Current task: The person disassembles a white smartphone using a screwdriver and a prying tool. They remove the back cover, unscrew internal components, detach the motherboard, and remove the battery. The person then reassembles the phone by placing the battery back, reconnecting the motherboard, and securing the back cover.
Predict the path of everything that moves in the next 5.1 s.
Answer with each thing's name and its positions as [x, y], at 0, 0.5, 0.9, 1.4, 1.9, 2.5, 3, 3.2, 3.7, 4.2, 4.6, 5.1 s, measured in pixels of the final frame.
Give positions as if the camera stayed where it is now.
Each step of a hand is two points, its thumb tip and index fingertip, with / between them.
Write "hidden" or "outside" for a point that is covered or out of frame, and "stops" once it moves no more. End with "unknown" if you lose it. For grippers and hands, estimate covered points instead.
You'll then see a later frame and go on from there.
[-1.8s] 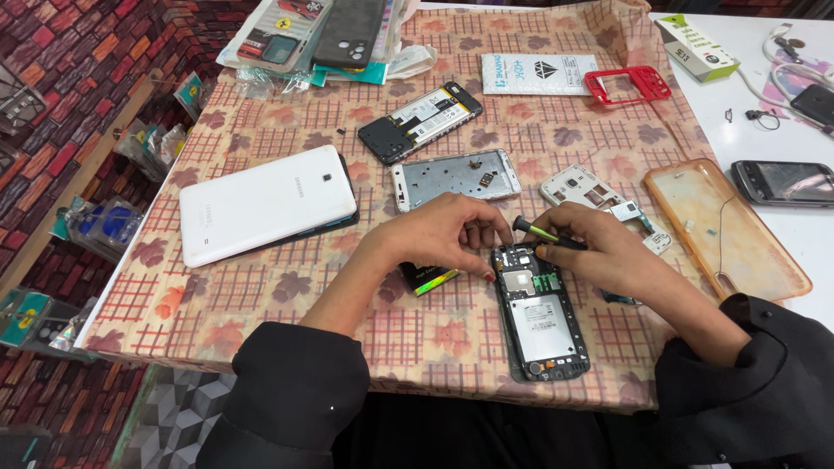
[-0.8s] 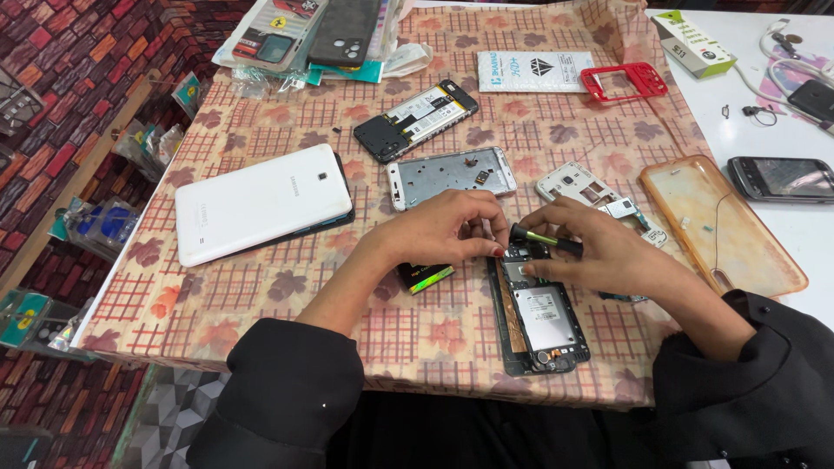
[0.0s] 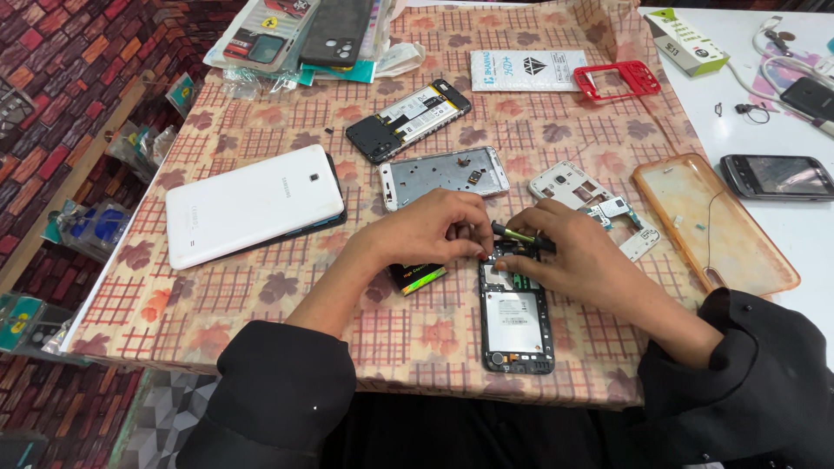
black and green screwdriver: [521, 238] [524, 241] [524, 245] [536, 229] [541, 226] [610, 209] [614, 209] [611, 209] [528, 259] [520, 287] [513, 290] [562, 233]
opened black smartphone chassis: [515, 307] [519, 320] [497, 319] [498, 317] [499, 317] [506, 306] [509, 313] [509, 314] [511, 310] [496, 316] [487, 316] [496, 316]
left hand: [476, 256]/[482, 250] [477, 266]/[478, 260] [473, 262]/[479, 255] [471, 260]/[486, 247] [470, 271]/[479, 256] [483, 260]/[477, 242] [470, 272]/[465, 260] [470, 275]/[465, 260] [482, 259]/[474, 245] [455, 261]/[460, 255] [454, 267]/[458, 259] [449, 273]/[464, 257]
right hand: [503, 268]/[511, 233] [512, 275]/[520, 244] [508, 273]/[518, 247] [522, 242]/[527, 227] [528, 238]/[524, 225] [593, 221]/[593, 192] [608, 225]/[602, 200] [602, 225]/[597, 196] [545, 351]/[493, 219] [545, 384]/[467, 236] [528, 395]/[475, 244] [541, 286]/[520, 230]

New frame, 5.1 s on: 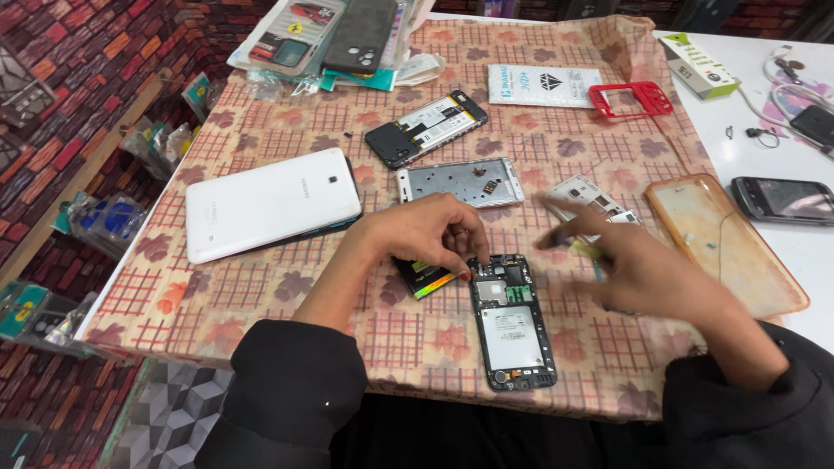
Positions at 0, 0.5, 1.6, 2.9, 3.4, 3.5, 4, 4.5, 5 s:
black and green screwdriver: [579, 244] [631, 212] [549, 236] [546, 274] [538, 262] [537, 263] [533, 262] [531, 263] [527, 269]
blue motherboard with silver shields: [609, 232] [610, 232] [534, 244] [497, 277] [505, 280] [505, 281] [507, 291] [507, 293] [504, 296]
left hand: [463, 278]/[479, 264] [469, 275]/[478, 268] [470, 220]/[470, 212] [468, 218]/[463, 212] [469, 232]/[472, 226] [472, 250]/[474, 244] [466, 268]/[473, 255] [462, 277]/[479, 259] [465, 281]/[476, 260]
right hand: [556, 295]/[536, 239] [618, 236]/[619, 204] [532, 246]/[532, 225] [525, 305]/[520, 288] [519, 306]/[500, 254] [521, 304]/[502, 255] [524, 312]/[512, 259] [522, 317]/[507, 266] [518, 319]/[503, 269]

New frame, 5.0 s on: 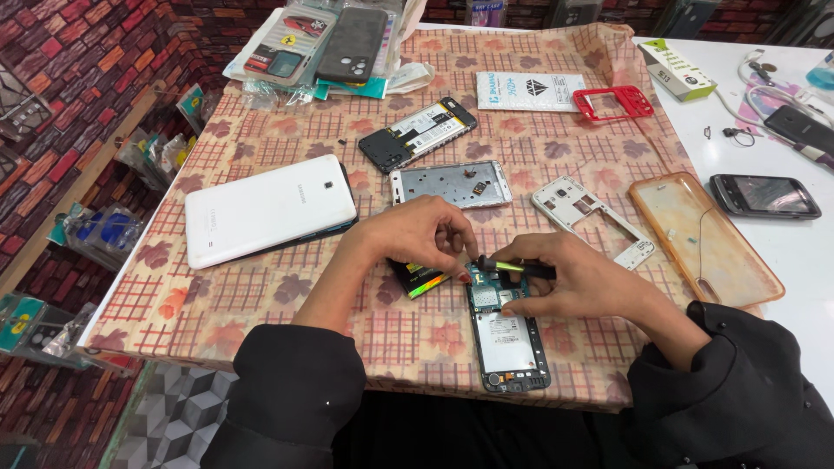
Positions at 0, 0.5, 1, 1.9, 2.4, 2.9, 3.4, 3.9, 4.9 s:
left hand: [457, 280]/[468, 261] [463, 279]/[464, 259] [464, 275]/[459, 261] [483, 243]/[485, 243] [483, 255]/[488, 252] [491, 248]/[496, 245] [466, 285]/[452, 266] [471, 288]/[456, 271] [457, 274]/[465, 274]
right hand: [509, 315]/[494, 268] [508, 316]/[492, 268] [509, 313]/[493, 266] [507, 315]/[492, 261] [513, 313]/[497, 272] [516, 313]/[501, 268] [521, 308]/[509, 272] stops

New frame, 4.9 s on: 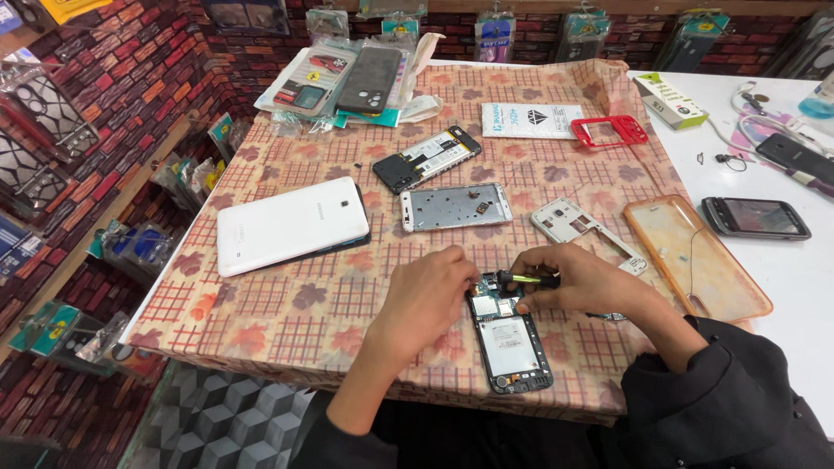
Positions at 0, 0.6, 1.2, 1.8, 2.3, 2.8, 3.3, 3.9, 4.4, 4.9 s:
black and green screwdriver: [528, 279] [530, 280] [528, 281] [530, 283] [529, 282] [532, 261] [519, 297] [610, 227] [594, 269] [586, 256]
L-shaped teal circuit board: [606, 317] [606, 317] [606, 317] [606, 317] [606, 317] [606, 317] [606, 317] [606, 317] [589, 306] [592, 304]
left hand: [463, 283]/[470, 283] [454, 322]/[471, 288] [456, 318]/[471, 286] [456, 319]/[470, 287] [463, 309]/[472, 298] [468, 256]/[474, 251] [459, 205]/[461, 205] [502, 269]/[494, 257] [513, 214]/[503, 218] [516, 220]/[502, 221]
right hand: [522, 313]/[516, 286] [521, 313]/[517, 282] [521, 312]/[514, 283] [523, 305]/[515, 284] [521, 305]/[515, 285] [523, 274]/[518, 271] [511, 324]/[500, 300] [597, 237]/[603, 219] [590, 318]/[574, 278] [574, 299]/[570, 258]

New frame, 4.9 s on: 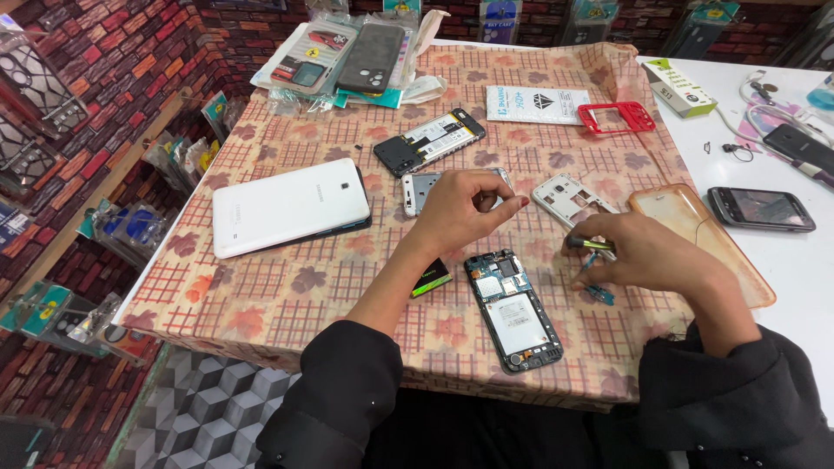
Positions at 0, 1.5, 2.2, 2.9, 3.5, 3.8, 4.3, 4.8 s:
black and green screwdriver: [592, 244] [589, 300] [572, 307] [567, 305] [564, 305] [558, 303] [552, 302] [548, 301]
L-shaped teal circuit board: [598, 292] [556, 360] [558, 359] [552, 353] [549, 353] [545, 351] [534, 351] [525, 348]
left hand: [523, 205]/[508, 206] [529, 300]/[534, 289] [524, 301]/[535, 292] [523, 295]/[532, 285] [523, 292]/[528, 283] [523, 291]/[531, 283] [517, 293]/[527, 287] [514, 291]/[528, 285]
right hand: [579, 287]/[575, 246] [583, 353]/[575, 346] [583, 361]/[580, 336] [580, 358]/[581, 334] [579, 368]/[573, 333] [575, 365]/[525, 331] [562, 365]/[535, 329] [558, 359]/[538, 325]

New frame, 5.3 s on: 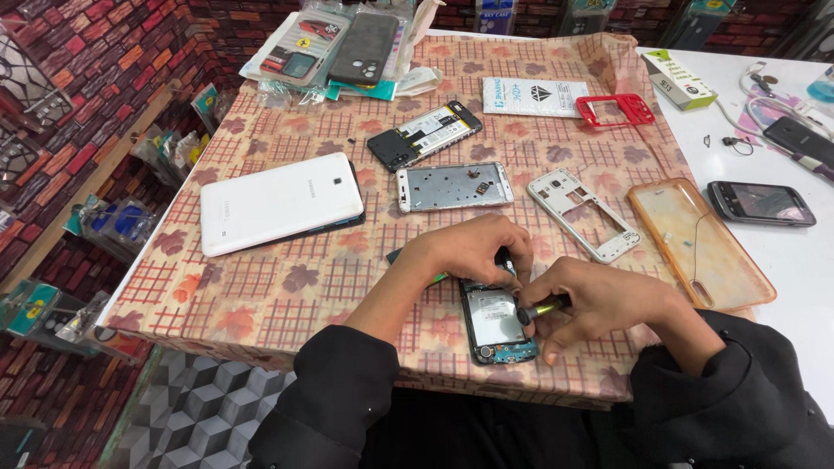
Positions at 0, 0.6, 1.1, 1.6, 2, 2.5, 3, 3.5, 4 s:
black and green screwdriver: [543, 309] [554, 267] [554, 269] [544, 286] [546, 278] [545, 281] [545, 267] [543, 247] [542, 247]
left hand: [510, 294]/[522, 284] [504, 292]/[517, 269] [507, 288]/[513, 262] [505, 285]/[507, 258] [507, 271]/[508, 258] [511, 280]/[506, 260] [513, 262]/[509, 251] [503, 347]/[502, 322] [507, 374]/[514, 345]
right hand: [548, 364]/[531, 333] [535, 294]/[537, 284] [548, 322]/[532, 281] [552, 352]/[519, 289] [551, 345]/[521, 279] [552, 348]/[525, 286] [527, 307]/[534, 281] [522, 255]/[542, 253] [527, 253]/[543, 249]

